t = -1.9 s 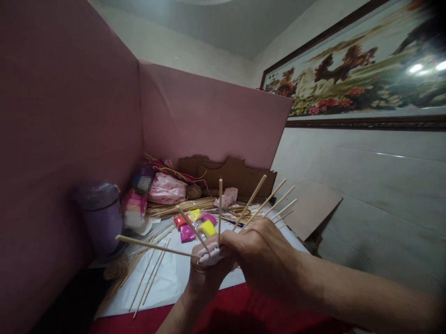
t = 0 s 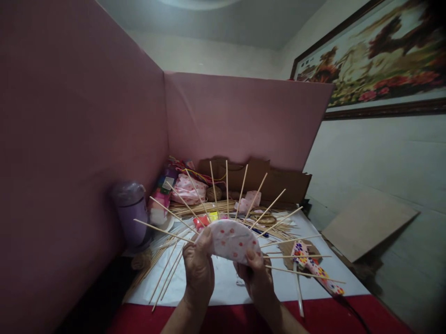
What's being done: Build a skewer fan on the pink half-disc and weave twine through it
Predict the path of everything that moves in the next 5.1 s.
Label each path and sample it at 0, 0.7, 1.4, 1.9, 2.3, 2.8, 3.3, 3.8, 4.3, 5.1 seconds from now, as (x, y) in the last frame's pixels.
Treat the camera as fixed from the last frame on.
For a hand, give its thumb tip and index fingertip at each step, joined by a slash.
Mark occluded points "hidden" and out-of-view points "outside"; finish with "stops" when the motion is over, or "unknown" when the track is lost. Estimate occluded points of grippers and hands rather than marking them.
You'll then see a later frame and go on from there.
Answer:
pink half-disc skewer fan: (229, 240) (239, 240) (241, 239) (236, 237) (235, 239) (235, 240) (237, 241) (242, 235) stops
left hand: (213, 228)/(218, 235) (220, 230)/(223, 231) (235, 234)/(231, 230) (232, 232)/(227, 229) (222, 228)/(221, 225) (223, 228)/(220, 226) (227, 230)/(223, 228) (226, 233)/(233, 253) (222, 229)/(227, 242) (238, 235)/(230, 258)
right hand: (245, 248)/(243, 271) (237, 247)/(237, 259) (243, 242)/(242, 257) (253, 237)/(248, 254) (252, 239)/(246, 256) (254, 238)/(249, 249) (254, 235)/(249, 238) (260, 228)/(255, 232) (244, 235)/(244, 246) (243, 237)/(244, 255)

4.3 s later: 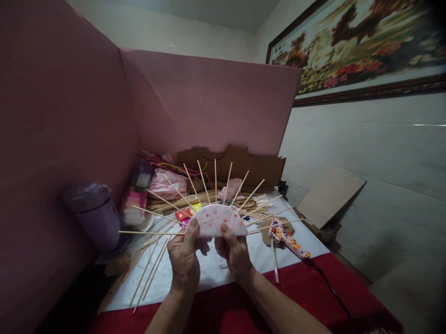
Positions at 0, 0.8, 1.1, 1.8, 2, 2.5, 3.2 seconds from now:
pink half-disc skewer fan: (217, 221) (218, 223) (209, 230) (202, 240) (204, 239) (183, 232) (194, 243)
left hand: (199, 221)/(206, 232) (216, 224)/(209, 247) (197, 221)/(204, 226) (191, 234)/(190, 233) (197, 238)/(197, 232) (192, 227)/(179, 221) (216, 243)/(212, 239)
right hand: (222, 223)/(223, 233) (222, 225)/(224, 241) (212, 234)/(210, 247) (226, 242)/(219, 235) (229, 238)/(222, 236) (203, 254)/(209, 260) (224, 243)/(215, 247)

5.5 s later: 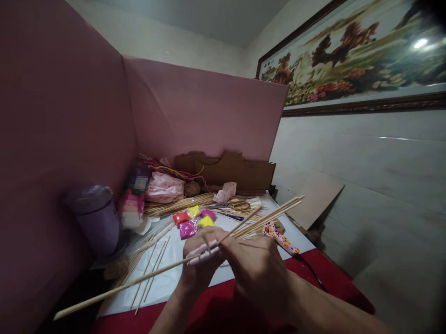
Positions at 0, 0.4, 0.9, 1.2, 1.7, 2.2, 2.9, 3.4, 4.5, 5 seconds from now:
pink half-disc skewer fan: (206, 251) (207, 252) (214, 251) (214, 251) (218, 251) (218, 252) (221, 252) hidden (196, 232) (193, 229)
left hand: (228, 247)/(227, 242) (230, 248)/(232, 247) (233, 252)/(237, 245) (233, 253)/(237, 243) (233, 248)/(242, 246) (230, 247)/(241, 242) (231, 252)/(240, 241) unknown
right hand: (235, 253)/(213, 237) (232, 250)/(215, 244) (233, 256)/(213, 246) (234, 259)/(214, 249) (228, 261)/(212, 257) (228, 259)/(210, 256) (216, 280)/(203, 257) (214, 285)/(205, 279) (228, 243)/(223, 239) (216, 264)/(216, 261)

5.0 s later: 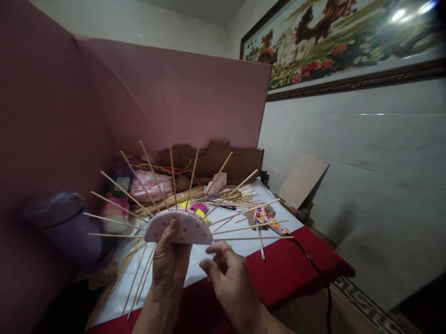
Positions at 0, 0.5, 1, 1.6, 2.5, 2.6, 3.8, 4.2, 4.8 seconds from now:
pink half-disc skewer fan: (178, 227) (182, 226) (186, 228) (183, 228) (194, 221) (201, 215) (209, 209) (208, 211) (206, 214)
left hand: (174, 217)/(172, 213) (180, 218)/(178, 216) (184, 220)/(181, 217) (182, 220)/(174, 215) (194, 221)/(190, 216) (188, 219)/(189, 219) (169, 220)/(168, 221) (170, 217)/(171, 219) (170, 217)/(172, 219)
right hand: (203, 259)/(205, 256) (206, 244)/(204, 265) (205, 241)/(202, 260) (226, 239)/(219, 246) (206, 225)/(208, 227) (212, 219)/(214, 219) (207, 213)/(212, 212) (206, 215)/(211, 214) (204, 218)/(209, 216)

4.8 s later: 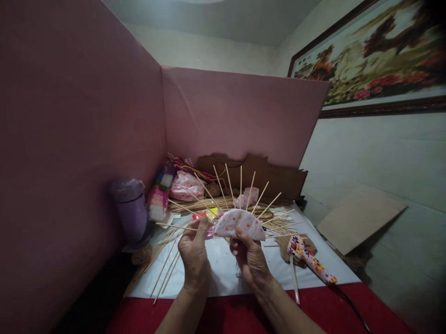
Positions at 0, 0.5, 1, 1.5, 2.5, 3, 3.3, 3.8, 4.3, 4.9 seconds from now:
pink half-disc skewer fan: (239, 225) (248, 220) (258, 217) (244, 223) (254, 219) (254, 219) (252, 220) (252, 221) (264, 217) (266, 217)
left hand: (206, 218)/(206, 220) (229, 226)/(228, 230) (228, 227)/(230, 243) (241, 238)/(239, 235) (251, 246)/(245, 235) (243, 253)/(243, 261) (248, 252)/(242, 242) (242, 249)/(241, 257) (228, 239)/(234, 245) (245, 251)/(243, 245)
right hand: (237, 228)/(240, 228) (245, 221)/(248, 222) (256, 216)/(257, 217) (242, 225)/(244, 221) (252, 220)/(253, 219) (252, 222)/(254, 221) (250, 222)/(252, 220) (249, 223)/(253, 224) (263, 217)/(266, 217) (264, 217)/(267, 216)

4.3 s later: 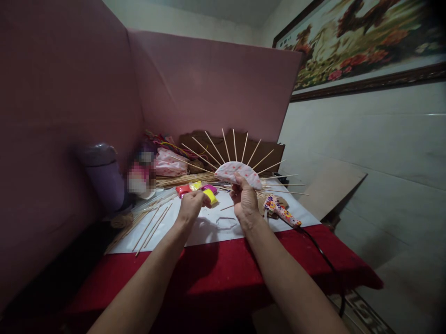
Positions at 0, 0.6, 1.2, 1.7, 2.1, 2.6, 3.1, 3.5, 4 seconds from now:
pink half-disc skewer fan: (238, 175) (239, 175) (240, 175) (238, 177) (234, 179) (232, 180) (223, 185) (216, 188) (209, 192)
left hand: (205, 197)/(211, 202) (219, 203)/(218, 200) (227, 198)/(212, 221) (243, 331)/(245, 317) unknown
right hand: (236, 175)/(240, 176) (237, 175)/(240, 175) (238, 174)/(242, 178) (235, 175)/(238, 178) (232, 178)/(234, 180) (229, 180)/(230, 181) (220, 184)/(222, 187) (214, 186)/(215, 189) (215, 180)/(212, 196)

